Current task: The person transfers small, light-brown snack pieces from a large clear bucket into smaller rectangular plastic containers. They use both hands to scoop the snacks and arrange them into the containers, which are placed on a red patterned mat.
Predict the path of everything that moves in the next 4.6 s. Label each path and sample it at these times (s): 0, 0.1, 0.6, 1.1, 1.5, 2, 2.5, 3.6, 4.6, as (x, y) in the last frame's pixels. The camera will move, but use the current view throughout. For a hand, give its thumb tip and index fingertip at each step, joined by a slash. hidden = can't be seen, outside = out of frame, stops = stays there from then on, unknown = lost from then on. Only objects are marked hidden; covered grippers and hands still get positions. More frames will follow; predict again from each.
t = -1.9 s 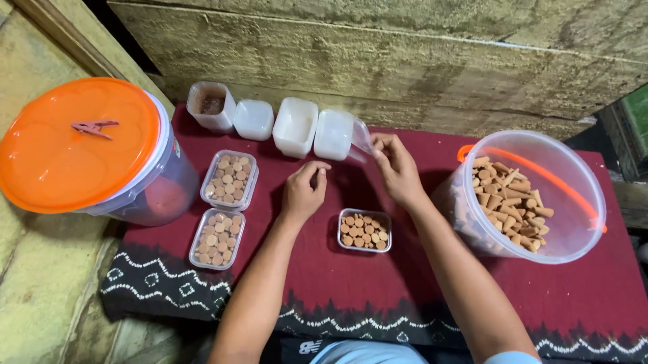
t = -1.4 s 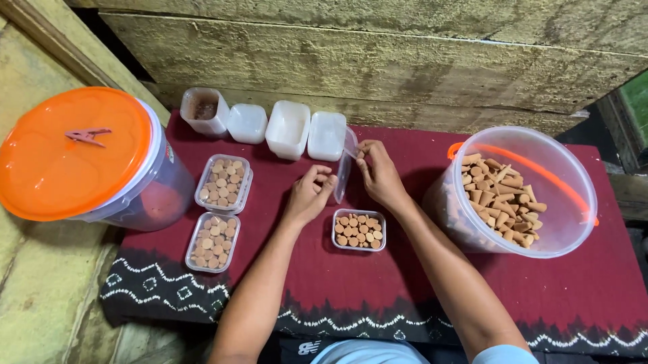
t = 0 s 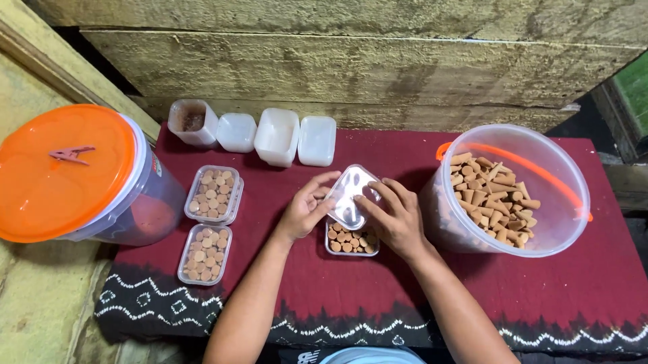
clear rectangular lid: (352, 196) (360, 200) (366, 204) (355, 225) (355, 234) (355, 235) (354, 235) (358, 198) (362, 201)
clear container filled with snacks: (352, 239) (352, 239) (352, 239) (353, 234) (354, 237) (353, 238) (352, 238) (356, 201) (360, 203)
left hand: (335, 204)/(339, 172) (310, 199)/(342, 178) (347, 205)/(356, 199) (345, 210)/(353, 202) (334, 222)/(340, 213) (333, 220)/(343, 209) (335, 219)/(347, 215) (344, 204)/(343, 172) (359, 222)/(344, 171)
right hand: (363, 211)/(357, 198) (379, 208)/(371, 198) (386, 205)/(393, 186) (375, 218)/(374, 205) (376, 225)/(372, 216) (376, 221)/(370, 215) (374, 221)/(365, 216) (381, 217)/(377, 179) (358, 227)/(374, 176)

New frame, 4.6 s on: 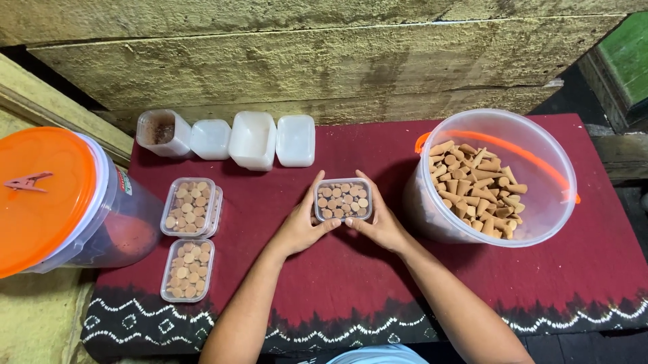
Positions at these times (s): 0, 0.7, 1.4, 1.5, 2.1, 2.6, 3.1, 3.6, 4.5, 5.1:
clear rectangular lid: (342, 198) (342, 200) (348, 202) (345, 200) (339, 206) (342, 208) (333, 198) (302, 241) (178, 279) (175, 273)
clear container filled with snacks: (342, 200) (342, 202) (348, 204) (345, 202) (339, 208) (342, 210) (333, 200) (303, 241) (180, 280) (176, 273)
left hand: (340, 221)/(321, 169) (338, 224)/(323, 170) (327, 220)/(324, 175) (326, 218)/(324, 174) (314, 198)/(332, 187) (315, 197)/(335, 196) (334, 236)/(307, 190) (294, 273)/(259, 230) (197, 303)/(146, 300) (193, 309)/(121, 309)
right hand: (340, 226)/(353, 171) (337, 226)/(350, 171) (373, 192)/(359, 174) (377, 190)/(361, 172) (368, 195)/(352, 179) (371, 189)/(348, 182) (348, 217)/(349, 178) (319, 246)/(316, 204) (215, 262)/(194, 241) (259, 267)/(245, 257)

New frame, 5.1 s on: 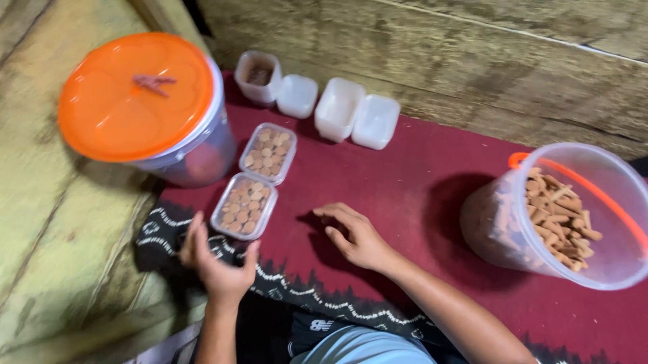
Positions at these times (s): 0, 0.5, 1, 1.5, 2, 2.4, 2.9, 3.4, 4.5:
left hand: (257, 244)/(201, 222) (386, 229)/(364, 230) (384, 205)/(374, 208) (385, 206)/(377, 210) (384, 203)/(371, 212) (380, 195)/(394, 191) (379, 195)/(389, 196) (382, 200)/(386, 200) (351, 127)/(350, 126)
right hand: (328, 226)/(316, 213) (423, 242)/(425, 247) (437, 249)/(432, 241) (440, 243)/(432, 240) (436, 239)/(437, 250) (434, 238)/(431, 236) (429, 240)/(440, 256) (441, 233)/(434, 232) (436, 236)/(430, 238)

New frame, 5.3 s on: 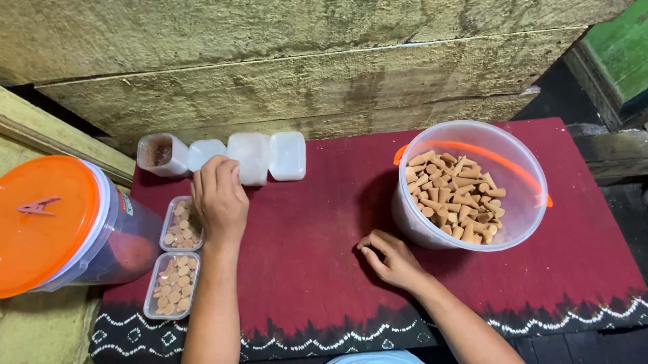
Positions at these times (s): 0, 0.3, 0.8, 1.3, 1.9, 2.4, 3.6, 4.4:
empty clear rectangular container: (248, 156) (327, 193) (356, 226) (339, 220) (341, 228) (339, 228) (341, 247) (329, 225)
left hand: (237, 168)/(235, 166) (308, 231)/(317, 224) (339, 253)/(335, 229) (334, 241)/(322, 205) (341, 250)/(327, 215) (342, 243)/(327, 215) (320, 273)/(329, 230) (296, 238)/(294, 230)
right hand: (362, 247)/(358, 248) (373, 245)/(375, 210) (381, 237)/(378, 207) (346, 245)/(349, 215) (320, 265)/(321, 230) (335, 259)/(344, 230) (363, 263)/(357, 216) (322, 248)/(314, 218)

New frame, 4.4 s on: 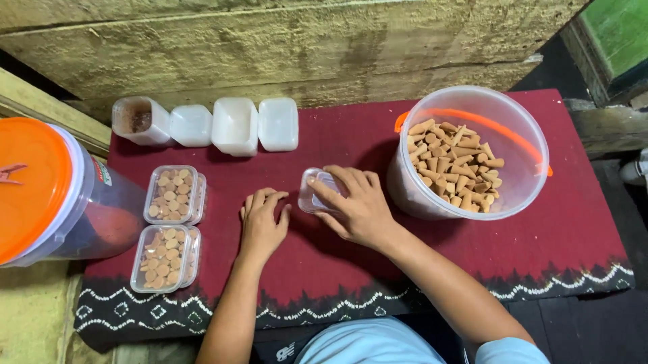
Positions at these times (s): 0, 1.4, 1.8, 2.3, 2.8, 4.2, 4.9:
empty clear rectangular container: (324, 191) (352, 236) (304, 196) (325, 166) (311, 163) (336, 200) (335, 203)
left hand: (288, 207)/(287, 198) (345, 259)/(343, 199) (306, 224)/(293, 165) (326, 195)/(322, 132) (324, 193)/(286, 124) (320, 222)/(311, 184) (324, 230)/(312, 175)
right hand: (317, 214)/(309, 183) (351, 194)/(333, 215) (353, 195)/(339, 203) (365, 194)/(355, 203) (365, 192)/(355, 202) (357, 211)/(352, 174) (369, 242)/(349, 213)

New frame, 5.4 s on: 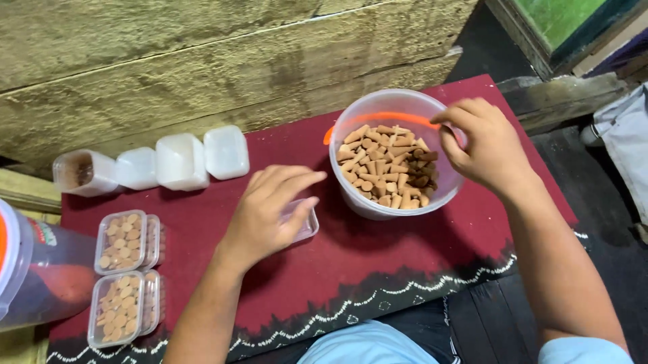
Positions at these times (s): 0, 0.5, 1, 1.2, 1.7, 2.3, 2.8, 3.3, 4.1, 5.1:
left hand: (317, 201)/(323, 177) (394, 159)/(399, 148) (365, 154)/(364, 154) (361, 128)/(364, 121) (343, 129)/(368, 121) (346, 126)/(368, 117) (344, 127)/(367, 118) (345, 126)/(371, 118) (374, 134)/(382, 111) (347, 120)/(369, 88)
right hand: (445, 130)/(436, 125) (443, 109)/(440, 67) (446, 119)/(432, 90) (433, 120)/(424, 115) (396, 137)/(394, 138) (419, 128)/(414, 123) (399, 145)/(398, 144) (400, 144)/(399, 141) (397, 127)/(398, 122) (389, 154)/(378, 143)

